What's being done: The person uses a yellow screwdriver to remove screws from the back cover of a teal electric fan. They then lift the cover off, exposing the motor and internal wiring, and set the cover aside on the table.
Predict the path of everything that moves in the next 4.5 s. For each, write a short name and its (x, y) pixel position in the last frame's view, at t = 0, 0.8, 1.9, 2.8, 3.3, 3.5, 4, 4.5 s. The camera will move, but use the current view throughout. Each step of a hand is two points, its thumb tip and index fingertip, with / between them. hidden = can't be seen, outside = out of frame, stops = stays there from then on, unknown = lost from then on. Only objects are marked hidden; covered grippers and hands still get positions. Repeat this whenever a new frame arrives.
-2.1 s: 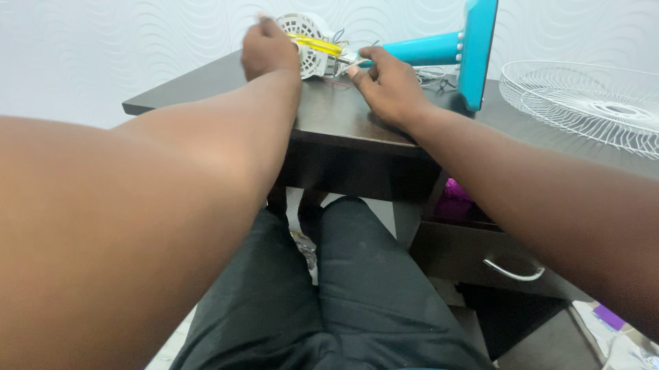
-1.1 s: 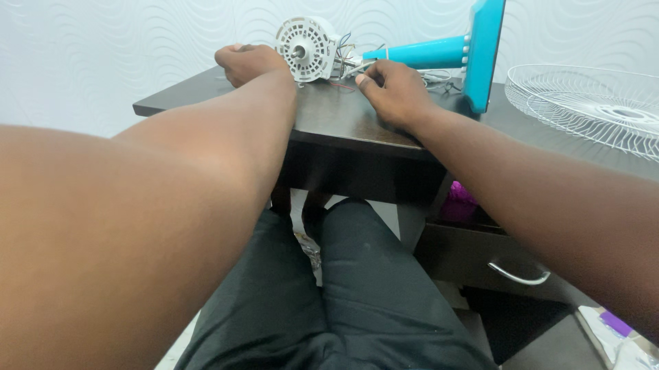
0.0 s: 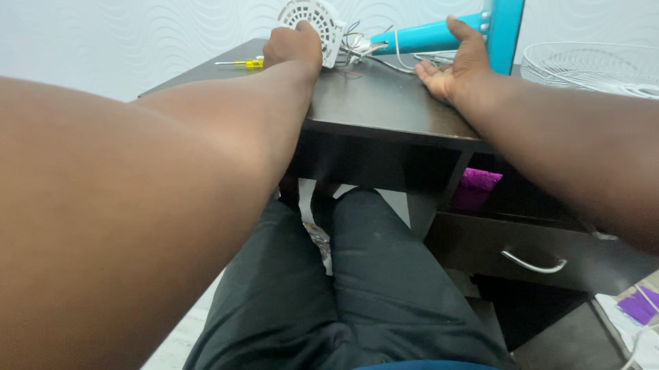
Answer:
white fan motor: (312, 29) (312, 31) (300, 28) (298, 27) (296, 29) (295, 29) (297, 30) (289, 26)
teal fan base and stand: (476, 31) (490, 29) (505, 30) (477, 36) stops
grey-white power cord: (403, 65) (403, 65) (403, 65) (407, 45) (464, 38) (453, 49) (424, 67) (401, 90)
left hand: (299, 24)/(295, 44) (313, 26)/(299, 43) (292, 26)/(290, 47) (289, 23)/(286, 44) (288, 25)/(285, 46) (287, 25)/(284, 46) (286, 25)/(285, 45) (276, 23)/(279, 42)
right hand: (452, 22)/(461, 53) (479, 12)/(466, 43) (463, 10)/(451, 30) (398, 51)/(400, 57) (405, 37)/(415, 40) (395, 40)/(407, 40) (372, 44)/(386, 38) (353, 65)/(345, 49)

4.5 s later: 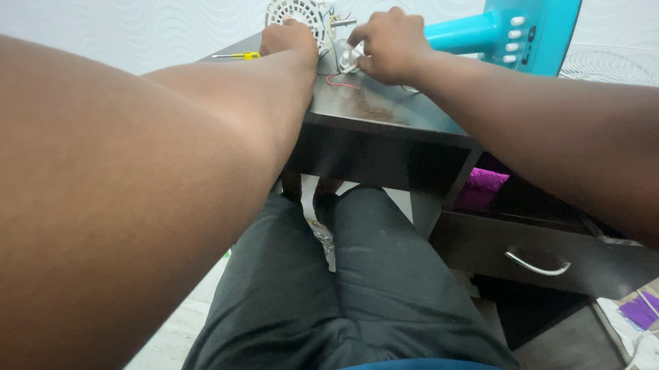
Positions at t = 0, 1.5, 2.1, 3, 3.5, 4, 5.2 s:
white fan motor: (299, 22) (302, 25) (307, 29) (309, 35) (309, 35) (309, 35) (305, 27)
grey-white power cord: (410, 88) (421, 68) (415, 85) (414, 74) (412, 74) (422, 74) (383, 83)
left hand: (285, 18)/(287, 37) (291, 21)/(290, 41) (298, 32)/(287, 42) (399, 74)/(392, 50) (398, 84)/(392, 82) (400, 80)/(390, 78) (354, 58)/(343, 25)
right hand: (362, 62)/(355, 46) (416, 81)/(428, 74) (434, 39)/(424, 72) (423, 75)/(435, 80) (430, 62)/(437, 52) (476, 51)/(474, 27) (434, 26)/(419, 56)

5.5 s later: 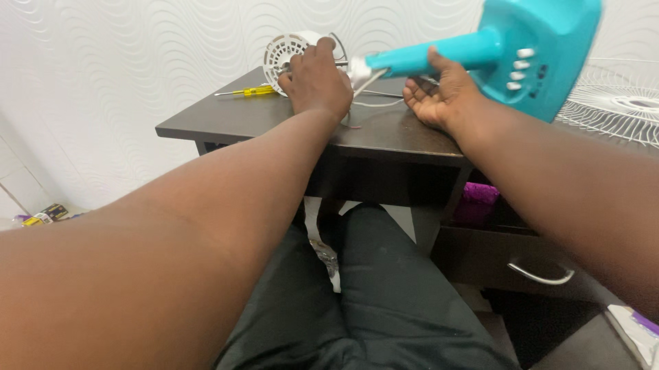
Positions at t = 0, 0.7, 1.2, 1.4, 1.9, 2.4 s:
white fan motor: (292, 60) (310, 60) (308, 62) (307, 62) (306, 64) (299, 64)
teal fan base and stand: (495, 47) (513, 52) (512, 52) stops
grey-white power cord: (377, 104) (377, 104) (377, 104) (377, 104) (369, 109) (364, 97)
left hand: (340, 75)/(330, 46) (333, 56)/(318, 53) (331, 59)/(326, 66) (328, 72)/(324, 76) (354, 85)/(326, 65) (351, 73)/(331, 45)
right hand: (432, 43)/(426, 65) (461, 39)/(440, 52) (469, 34)/(439, 52) (469, 32)/(438, 50) (469, 33)/(438, 54) (463, 33)/(432, 53)

